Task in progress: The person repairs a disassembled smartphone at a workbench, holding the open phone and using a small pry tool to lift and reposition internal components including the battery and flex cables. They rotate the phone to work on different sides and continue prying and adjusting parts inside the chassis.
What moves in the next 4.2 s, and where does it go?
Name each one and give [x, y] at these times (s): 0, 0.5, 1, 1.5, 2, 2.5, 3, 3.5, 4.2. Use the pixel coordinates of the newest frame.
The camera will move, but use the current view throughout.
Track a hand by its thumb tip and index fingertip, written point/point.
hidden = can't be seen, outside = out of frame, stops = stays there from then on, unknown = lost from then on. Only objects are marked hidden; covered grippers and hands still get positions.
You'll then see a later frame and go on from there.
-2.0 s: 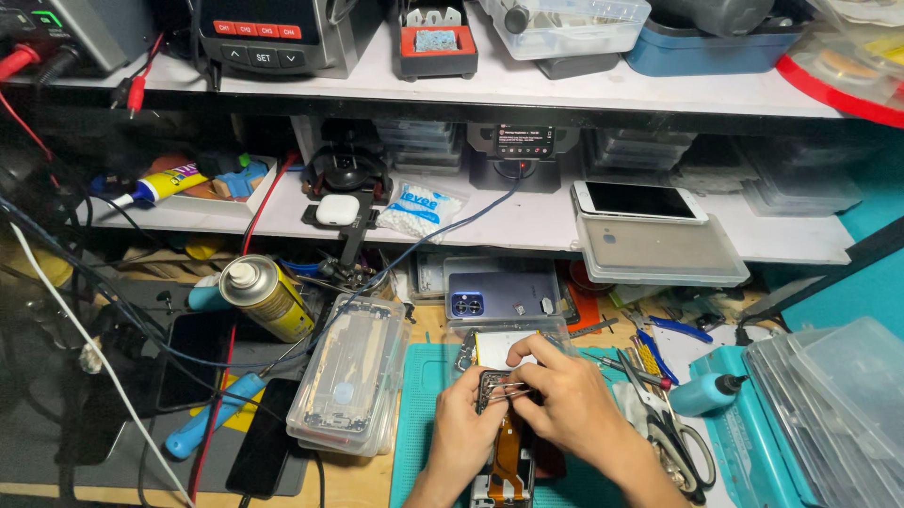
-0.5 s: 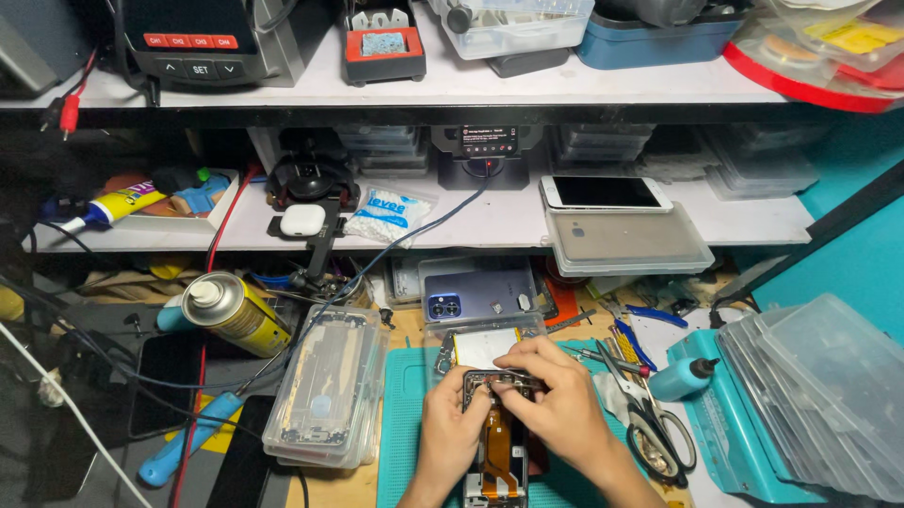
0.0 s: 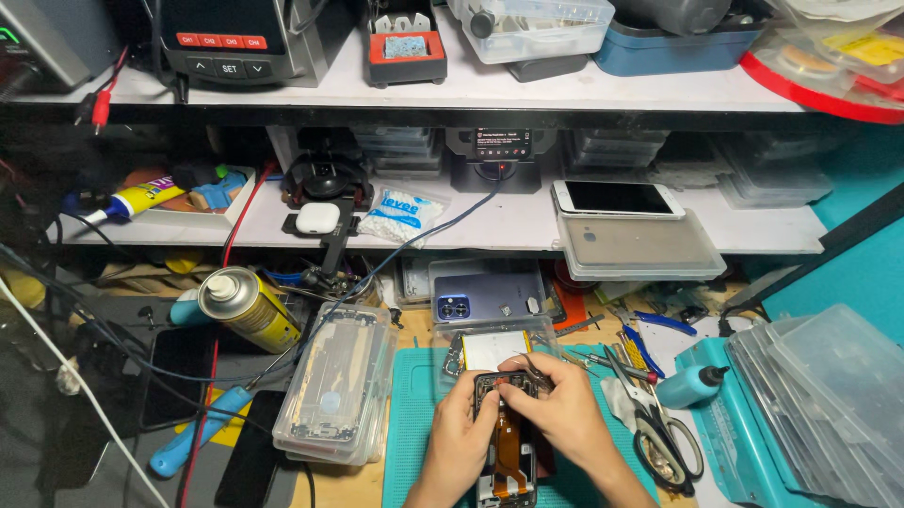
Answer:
open smartphone chassis: [506, 440] [506, 439] [506, 437] [494, 429] [498, 412] [446, 378] [433, 382] [442, 383] [432, 397]
metal tweezers: [534, 371] [537, 368] [539, 365] [543, 360] [554, 374] [567, 357] [570, 336] [543, 303] [511, 335]
left hand: [496, 393]/[497, 381] [496, 392]/[499, 382] [494, 393]/[496, 384] [460, 380]/[480, 355] [456, 363]/[476, 339] [431, 377]/[430, 349] [422, 381]/[417, 350] [432, 382]/[427, 351] [423, 405]/[413, 370]
right hand: [504, 388]/[505, 373] [503, 385]/[504, 372] [503, 382]/[503, 374] [514, 375]/[510, 352] [523, 384]/[517, 380] [544, 359]/[534, 352] [556, 337]/[561, 324] [533, 308]/[551, 304] [503, 376]/[508, 327]

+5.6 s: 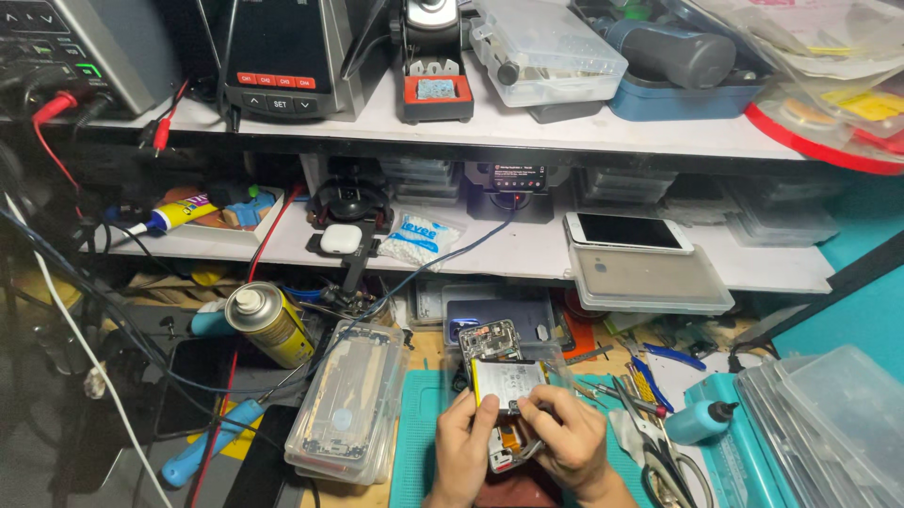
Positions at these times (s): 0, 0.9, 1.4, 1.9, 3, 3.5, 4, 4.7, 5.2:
phone battery with yellow edges: [507, 387] [524, 381] [523, 387] [522, 393] [515, 380] [495, 394] [496, 398] [497, 400] [491, 406]
metal tweezers: [545, 402] [591, 365] [590, 367] [577, 366] [571, 378] [546, 382] [545, 387] [549, 389] [541, 393]
left hand: [493, 400]/[503, 396] [486, 386]/[501, 394] [489, 398]/[495, 406] [493, 409]/[491, 411] [472, 404]/[446, 352] [459, 387]/[467, 356] stops
right hand: [517, 419]/[522, 400] [564, 371]/[556, 371] [557, 370]/[556, 370] [544, 364]/[546, 369] [536, 381]/[530, 367] [514, 393]/[508, 379] [514, 395]/[508, 385] [517, 397]/[514, 387] [507, 400]/[503, 391]

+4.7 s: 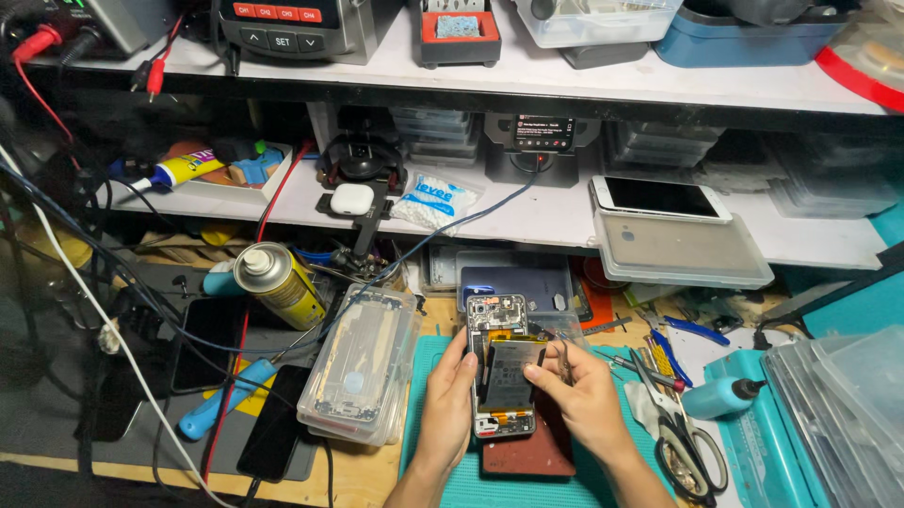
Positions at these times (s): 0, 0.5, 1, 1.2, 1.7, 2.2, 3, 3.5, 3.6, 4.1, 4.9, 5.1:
open smartphone chassis: [500, 367] [501, 367] [499, 364] [500, 365] [502, 370] [509, 366] [511, 366] [523, 383] stops
phone battery with yellow edges: [511, 374] [505, 380] [502, 376] [501, 377] [503, 382] [510, 377] [511, 377] [520, 395] stops
metal tweezers: [564, 363] [555, 367] [558, 366] [561, 364] [558, 361] [568, 364] [570, 380] [586, 356] [585, 355] [588, 350] stops
left hand: [474, 355]/[481, 324] [474, 358]/[480, 326] [471, 360]/[478, 326] [470, 360]/[478, 327] [500, 377]/[486, 333] [508, 378]/[504, 347] [513, 376]/[512, 359] [524, 392]/[521, 379] stops
right hand: [530, 369]/[527, 359] [520, 372]/[515, 363] [519, 375]/[524, 355] [520, 374]/[533, 349] [529, 384]/[524, 356] [532, 382]/[535, 368] [532, 397]/[538, 388] [552, 366]/[543, 353] [552, 366]/[542, 353] [555, 355]/[548, 359] stops

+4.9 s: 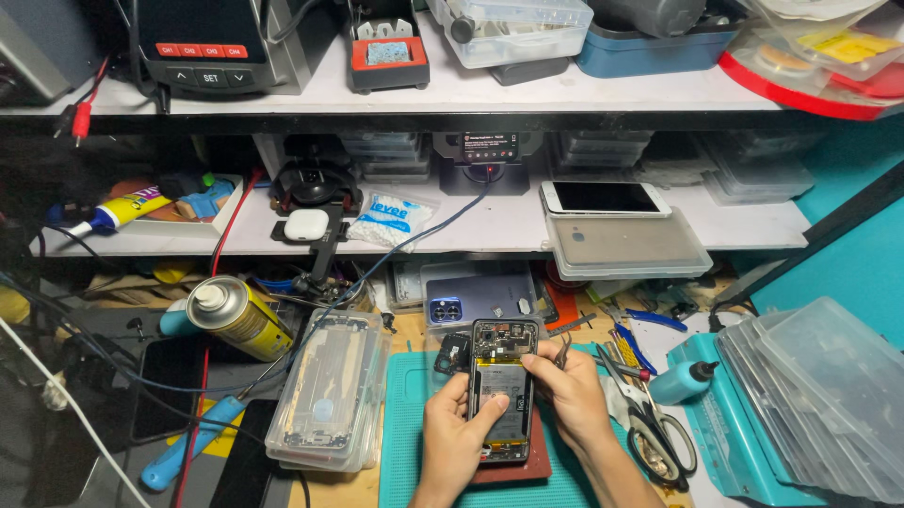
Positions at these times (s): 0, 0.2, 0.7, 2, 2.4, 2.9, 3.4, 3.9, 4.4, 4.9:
open smartphone chassis: [501, 391] [502, 391] [455, 377] [419, 381] [422, 372] [439, 359] [456, 358] [463, 359] [468, 365] [455, 363]
phone battery with yellow edges: [501, 402] [502, 403] [458, 384] [422, 389] [425, 379] [442, 363] [455, 361] [461, 361] [466, 363] [455, 364]
black motherboard cover with flap: [453, 353] [453, 353] [453, 353] [470, 361] [472, 353] [506, 327] [495, 353] [505, 365] [509, 375] [501, 374]
metal tweezers: [562, 351] [563, 352] [567, 344] [497, 348] [510, 348] [558, 321] [545, 339] [552, 338] stops
left hand: [503, 399]/[499, 385] [504, 400]/[500, 385] [453, 381]/[452, 367] [416, 394]/[404, 363] [419, 383]/[410, 348] [446, 367]/[450, 354] [469, 371]/[469, 377] [479, 377]/[475, 378] [482, 382]/[477, 385] [475, 380]/[470, 379]
right hand: [528, 358]/[515, 355] [530, 361]/[517, 357] [543, 352]/[536, 337] [491, 367]/[501, 359] [493, 362]/[502, 361] [533, 334]/[542, 332] [520, 352]/[521, 345] [515, 351]/[511, 347] [513, 347]/[508, 350] [521, 351]/[517, 346]

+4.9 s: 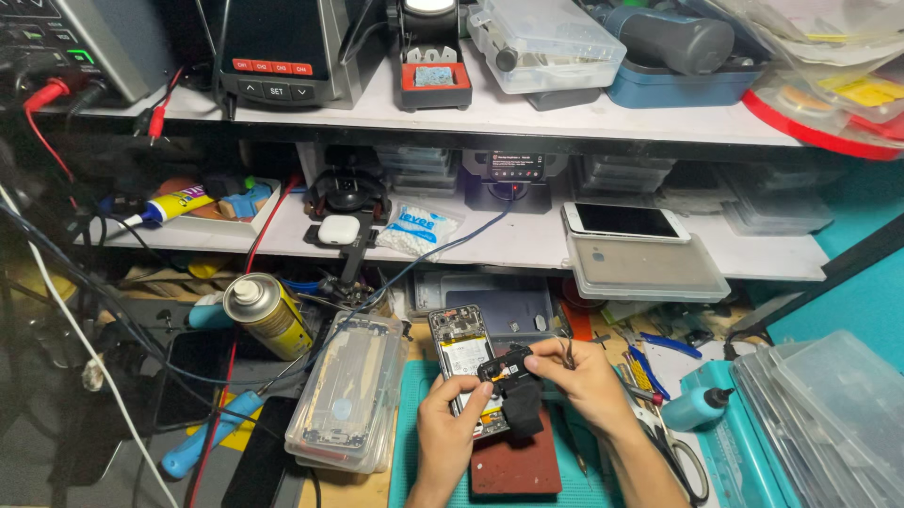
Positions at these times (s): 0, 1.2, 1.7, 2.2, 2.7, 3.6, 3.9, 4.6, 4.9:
open smartphone chassis: [469, 371] [485, 378] [507, 407] [512, 415] [510, 419] [511, 434] stops
phone battery with yellow edges: [469, 373] [487, 385] [507, 423] [512, 429] [512, 433] [514, 453] stops
black motherboard cover with flap: [514, 384] [545, 368] [515, 376] [511, 384] [508, 387] [506, 397] [503, 398] [509, 406] [508, 407]
metal tweezers: [568, 353] [605, 352] [581, 365] [572, 372] [565, 372] [553, 382] [546, 385] [564, 367] [562, 374]
left hand: [487, 389]/[482, 388] [483, 386]/[464, 343] [501, 417]/[489, 373] [494, 400]/[492, 375] [481, 391]/[488, 377] [481, 393]/[484, 393] [480, 395]/[482, 395] [482, 399]/[488, 402] [481, 399]/[487, 403]
right hand: [534, 364]/[530, 359] [573, 352]/[570, 353] [544, 368]/[544, 350] [537, 372]/[538, 355] [529, 377]/[535, 354] [523, 379]/[523, 364] [521, 384]/[524, 361] [531, 374]/[525, 370] [529, 375]/[528, 375]

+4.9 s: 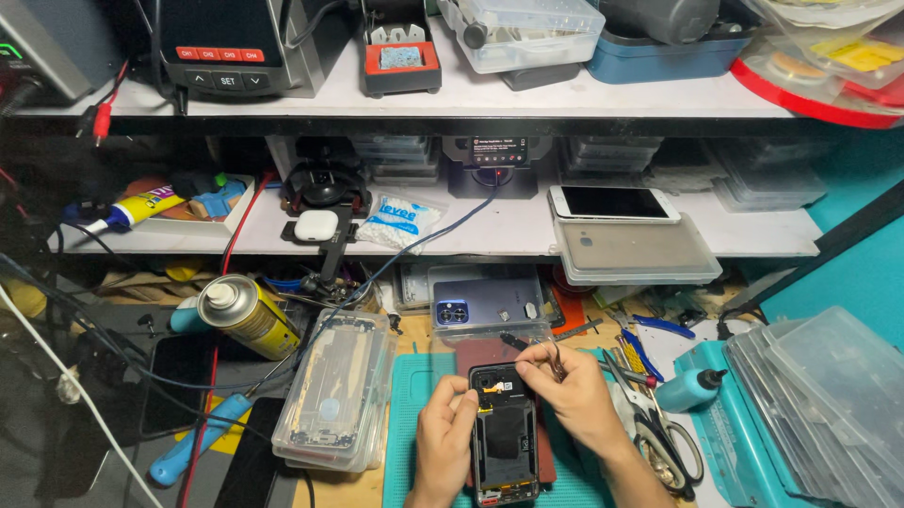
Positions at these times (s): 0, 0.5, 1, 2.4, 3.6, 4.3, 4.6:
black motherboard cover with flap: [501, 399] [501, 403] [495, 404] [494, 412] [517, 393] stops
metal tweezers: [555, 364] [550, 379] [563, 372] [538, 394] [570, 368] stops
left hand: [473, 393]/[480, 397] [472, 385]/[485, 384] [461, 381]/[475, 390] [495, 392]/[493, 390] [489, 374]/[508, 366] [477, 372]/[497, 359] [490, 379]/[503, 357]
right hand: [522, 366]/[520, 366] [522, 373]/[524, 371] [530, 371]/[516, 371] [514, 391]/[531, 401] [542, 361]/[549, 381] [534, 362]/[545, 386] [540, 366]/[544, 387]

